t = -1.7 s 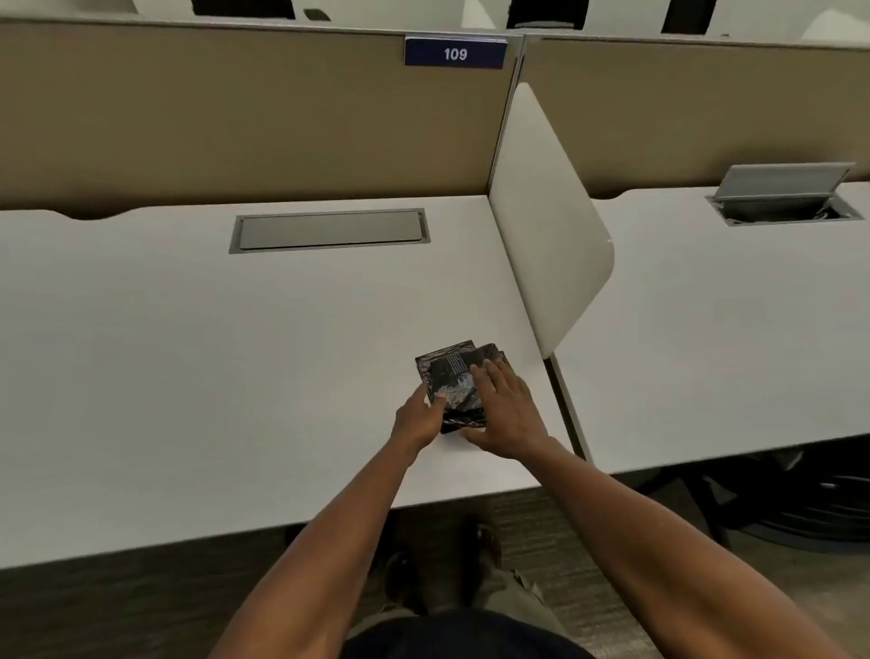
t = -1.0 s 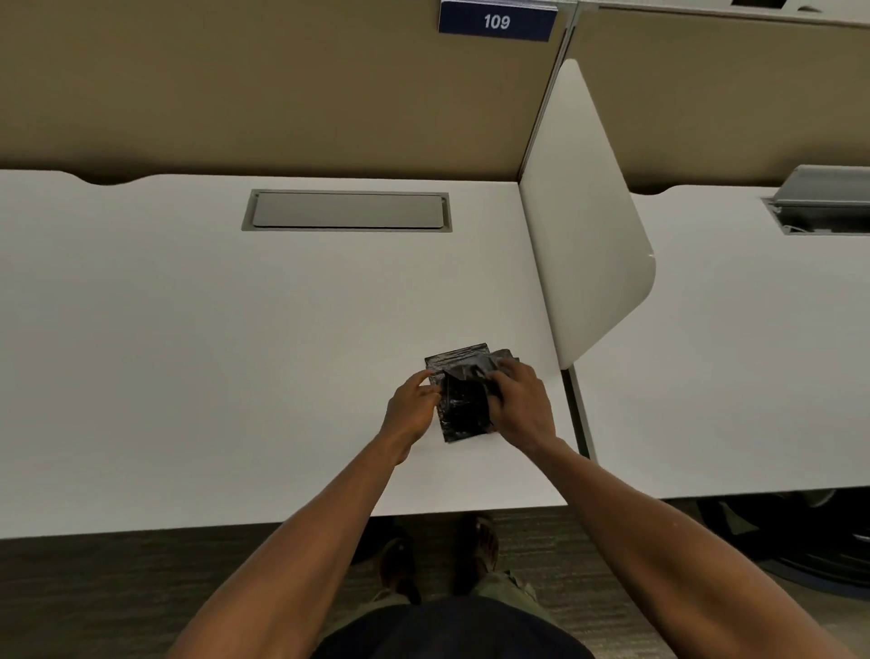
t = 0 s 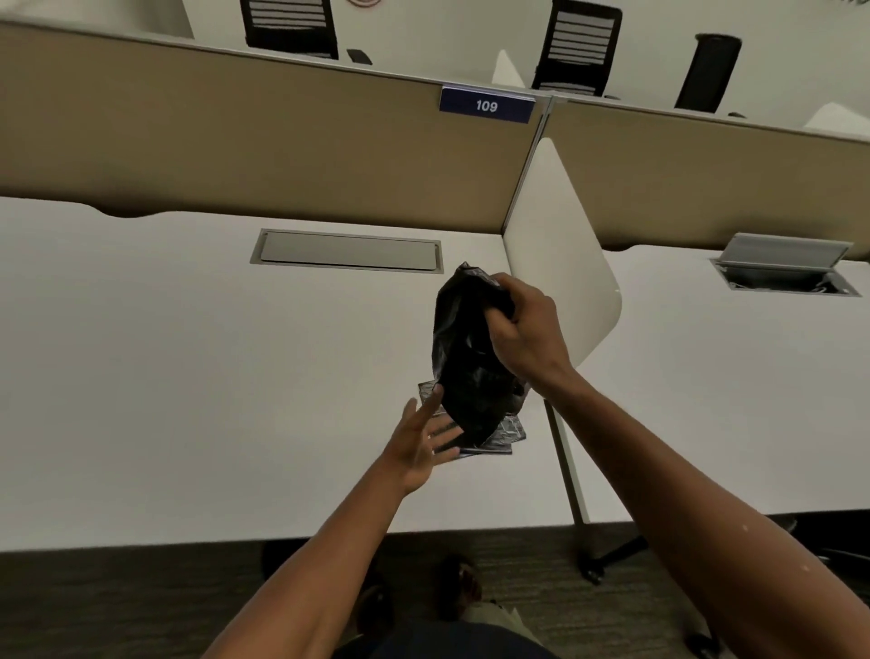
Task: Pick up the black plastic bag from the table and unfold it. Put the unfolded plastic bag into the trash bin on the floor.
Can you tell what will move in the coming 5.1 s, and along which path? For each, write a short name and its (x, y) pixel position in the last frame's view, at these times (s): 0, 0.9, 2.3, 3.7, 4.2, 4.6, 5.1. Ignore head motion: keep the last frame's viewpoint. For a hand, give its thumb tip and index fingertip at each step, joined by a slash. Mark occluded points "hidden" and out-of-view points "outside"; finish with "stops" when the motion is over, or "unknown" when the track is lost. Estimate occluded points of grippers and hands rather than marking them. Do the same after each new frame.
black plastic bag: (474, 356) (467, 395) outside outside outside outside outside
left hand: (452, 395)/(422, 395) (376, 452)/(336, 395) outside outside outside outside outside
right hand: (489, 299)/(475, 288) (588, 277)/(573, 274) outside (328, 632)/(334, 619) outside outside outside

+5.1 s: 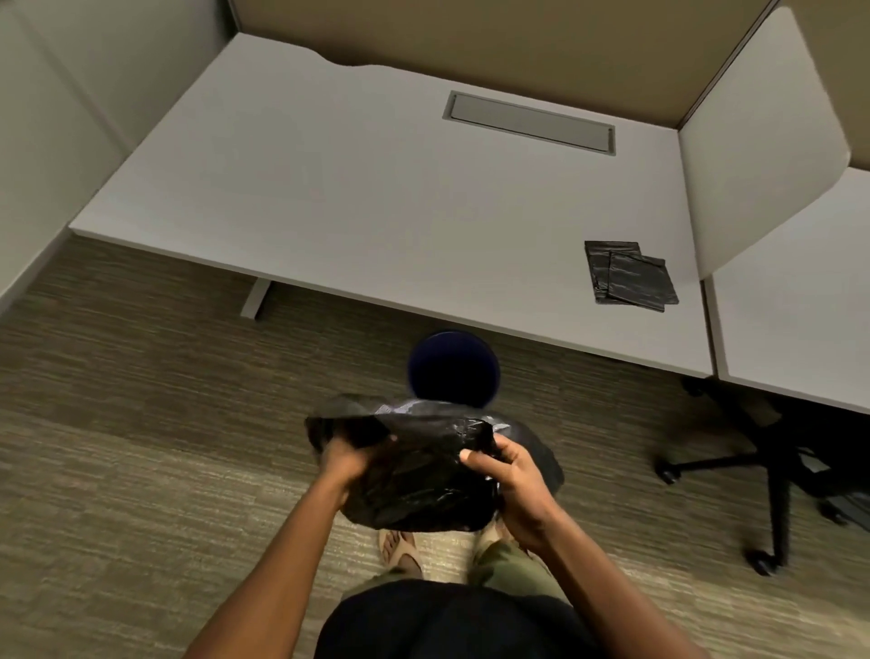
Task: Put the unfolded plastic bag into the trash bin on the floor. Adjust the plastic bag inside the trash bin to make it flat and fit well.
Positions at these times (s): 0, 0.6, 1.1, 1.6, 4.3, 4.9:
black plastic bag: (424, 462) (478, 416) (524, 407) (492, 428) (447, 364) (449, 372)
left hand: (395, 445)/(368, 427) (378, 454)/(354, 411) (470, 417)/(477, 391) (446, 413)/(450, 411) (410, 352)/(412, 357) (403, 382)/(405, 375)
right hand: (459, 458)/(453, 446) (577, 398)/(566, 391) (538, 411)/(540, 422) (592, 399)/(594, 378) (467, 330)/(482, 334) (500, 367)/(497, 363)

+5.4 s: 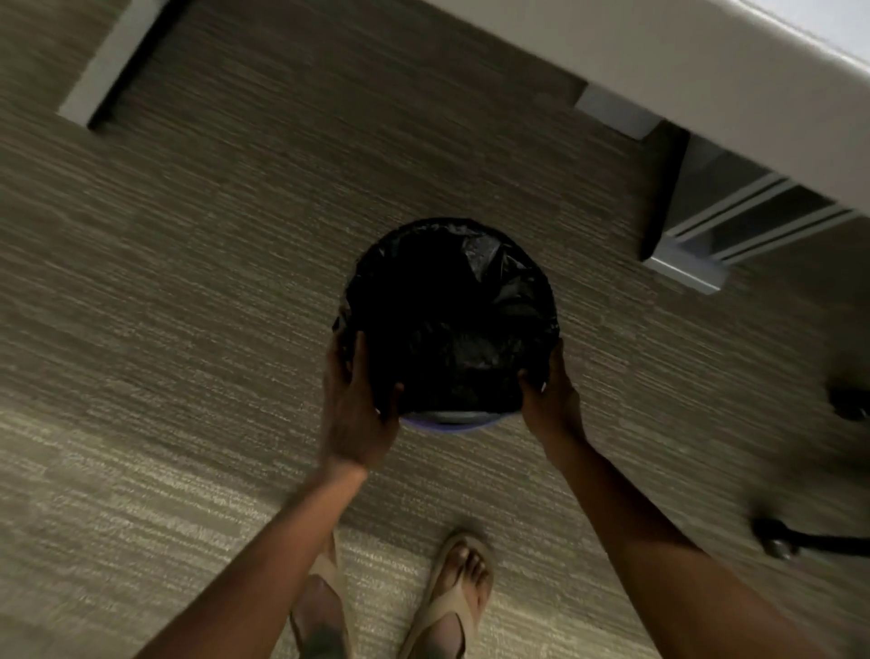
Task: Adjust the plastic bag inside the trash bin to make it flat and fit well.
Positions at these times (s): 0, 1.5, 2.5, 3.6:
black plastic bag: (449, 319) (444, 322) (447, 322) (270, 278)
round blue trash bin: (449, 327) (449, 327) (448, 330) (272, 289)
left hand: (400, 378)/(361, 331) (423, 405)/(414, 393) (360, 361)/(321, 354) (182, 355)/(164, 335)
right hand: (520, 364)/(555, 333) (515, 384)/(497, 381) (545, 335)/(554, 333) (366, 316)/(373, 314)

